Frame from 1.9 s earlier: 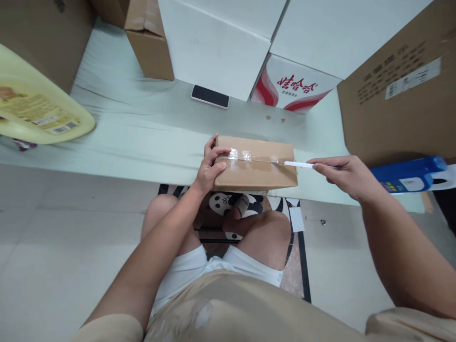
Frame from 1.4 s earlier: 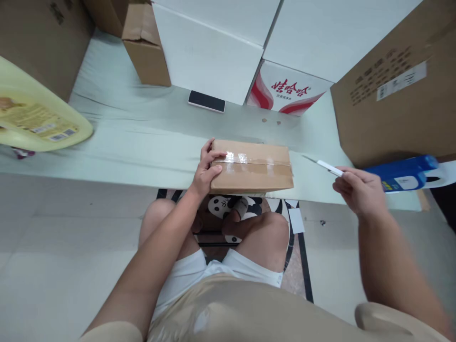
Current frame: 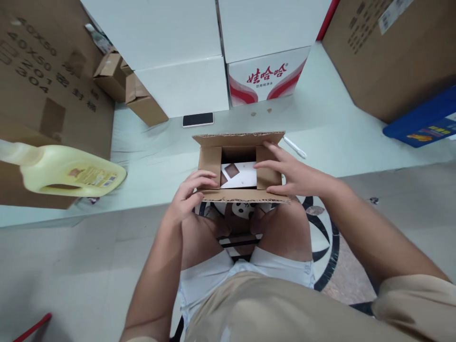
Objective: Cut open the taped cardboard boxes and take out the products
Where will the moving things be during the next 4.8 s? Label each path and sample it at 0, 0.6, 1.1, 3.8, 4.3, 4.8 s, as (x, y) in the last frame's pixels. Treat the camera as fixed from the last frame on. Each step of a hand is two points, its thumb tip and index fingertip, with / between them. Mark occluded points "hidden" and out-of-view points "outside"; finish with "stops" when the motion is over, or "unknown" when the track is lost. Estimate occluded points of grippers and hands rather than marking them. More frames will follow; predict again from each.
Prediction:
larger taped cardboard box: (240, 169) (240, 161) (228, 162) (223, 128) stops
white Super Meal box: (239, 175) (239, 175) (239, 175) (245, 127) (340, 142) (325, 100)
left hand: (206, 192)/(217, 188) (229, 178)/(226, 173) (202, 178)/(202, 158) (197, 149)/(207, 135) (211, 178)/(215, 173) (216, 180)/(217, 175)
right hand: (266, 188)/(252, 168) (275, 165)/(277, 159) (280, 165)/(280, 161) (257, 165)/(277, 134) (351, 149)/(358, 138) (318, 119)/(336, 106)

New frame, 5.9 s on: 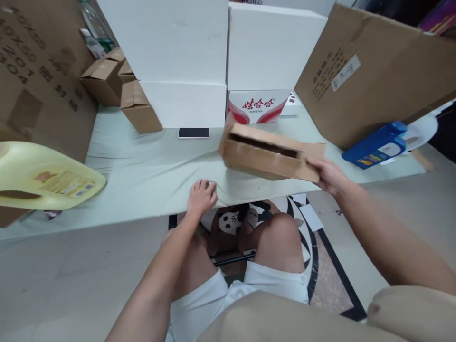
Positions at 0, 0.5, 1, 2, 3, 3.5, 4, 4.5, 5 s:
white utility knife: (280, 163) (280, 163) (280, 163) (280, 163) (280, 163) (280, 163) (279, 160) (281, 162) (234, 176)
larger taped cardboard box: (267, 154) (289, 124) (304, 104) stops
small taped cardboard box: (139, 107) (139, 107) (139, 107) (139, 106) (154, 152) (228, 170) (232, 170) (234, 175) (232, 174)
left hand: (213, 192)/(215, 185) (213, 192)/(214, 185) (212, 194)/(213, 187) (149, 117)/(128, 106) (152, 172)/(133, 156) (205, 177)/(205, 172) (211, 179)/(207, 173) (210, 180)/(208, 173) (212, 181)/(211, 173)

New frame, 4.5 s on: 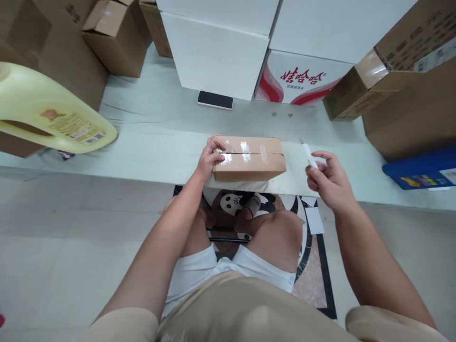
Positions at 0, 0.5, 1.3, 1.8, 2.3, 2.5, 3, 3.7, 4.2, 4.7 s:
white utility knife: (310, 158) (249, 161) (280, 158) (289, 157) (286, 152) (288, 154) (315, 164) (304, 163) stops
small taped cardboard box: (249, 159) (248, 158) (250, 158) (250, 159) (250, 159) (249, 159) (247, 160) (243, 159) (240, 164) (246, 163)
left hand: (221, 159)/(221, 151) (223, 160)/(224, 151) (222, 159)/(223, 151) (222, 159)/(222, 151) (222, 159)/(222, 152) (222, 158)/(222, 151) (221, 157)/(219, 151) (214, 155)/(214, 159) (217, 173)/(227, 172) (232, 170)/(235, 169)
right hand: (308, 167)/(309, 156) (256, 165)/(248, 160) (290, 162)/(281, 157) (298, 160)/(290, 157) (292, 154)/(286, 152) (295, 154)/(287, 152) (315, 171)/(315, 166) (294, 165)/(280, 161) (266, 182)/(258, 182) (283, 170)/(289, 175)

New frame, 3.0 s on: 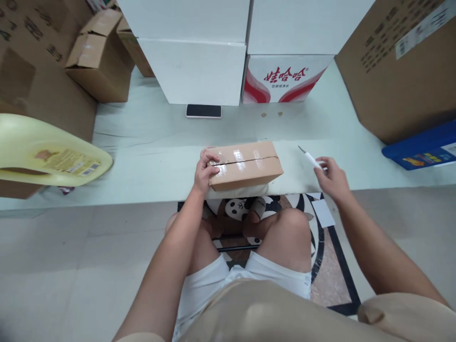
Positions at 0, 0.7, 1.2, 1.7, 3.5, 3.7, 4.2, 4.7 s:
white utility knife: (313, 160) (300, 159) stops
small taped cardboard box: (244, 165) (236, 166) (236, 171) (242, 168) (233, 103) stops
yellow snack box: hidden (248, 173) (248, 173) (248, 173) (264, 39) outside (309, 143) (333, 115)
left hand: (216, 168)/(214, 163) (208, 170)/(209, 173) (214, 186)/(225, 183) (228, 181)/(231, 179) (226, 79)/(224, 43) (215, 32)/outside (238, 170)/(238, 162) (233, 178)/(232, 166)
right hand: (314, 167)/(313, 161) (289, 168)/(276, 164) (265, 188)/(257, 189) (280, 174)/(287, 177) (255, 81)/(267, 70) (266, 49)/(273, 21) (312, 151)/(317, 148) (329, 130)/(334, 127)

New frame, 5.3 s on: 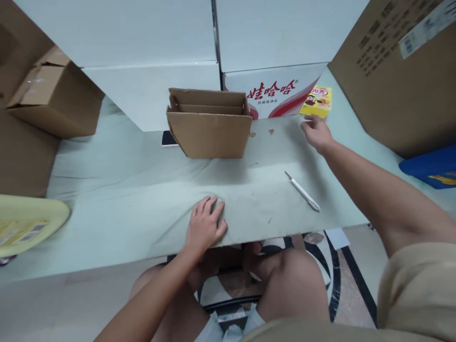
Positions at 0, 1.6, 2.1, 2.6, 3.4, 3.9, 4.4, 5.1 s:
white utility knife: (303, 191) (303, 191) (303, 191) (303, 191) (226, 199) (222, 196) (226, 195) (241, 204)
small taped cardboard box: (210, 124) hidden (349, 94) (331, 88) stops
small taped cardboard box: (56, 100) (56, 100) (56, 100) (56, 100) (56, 100) (56, 102) (57, 112) (170, 193)
left hand: (221, 219)/(223, 203) (221, 217)/(223, 203) (221, 217)/(223, 203) (222, 219)/(224, 204) (183, 198)/(183, 189) (63, 124)/(16, 109) (81, 125)/(25, 111) (164, 246)/(134, 224)

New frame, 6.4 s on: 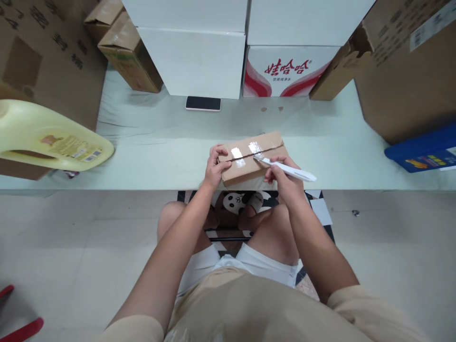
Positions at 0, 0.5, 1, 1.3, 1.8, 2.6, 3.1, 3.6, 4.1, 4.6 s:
white utility knife: (286, 169) (285, 165) (316, 172) (295, 163) (294, 157) stops
small taped cardboard box: hidden (253, 157) (253, 158) (248, 157) (247, 159) (251, 165) (250, 166) (233, 163) (231, 162) (233, 166)
small white product box: hidden hidden hidden hidden hidden (252, 169) (252, 169) (243, 167) (252, 160) (252, 160)
right hand: (270, 164)/(271, 163) (266, 161)/(262, 158) (305, 167)/(306, 162) (294, 167)/(293, 156) (291, 159)/(288, 150) (285, 179)/(282, 174) (284, 178)/(289, 172) (267, 178)/(270, 170) (263, 177)/(267, 170) (264, 175)/(267, 169)

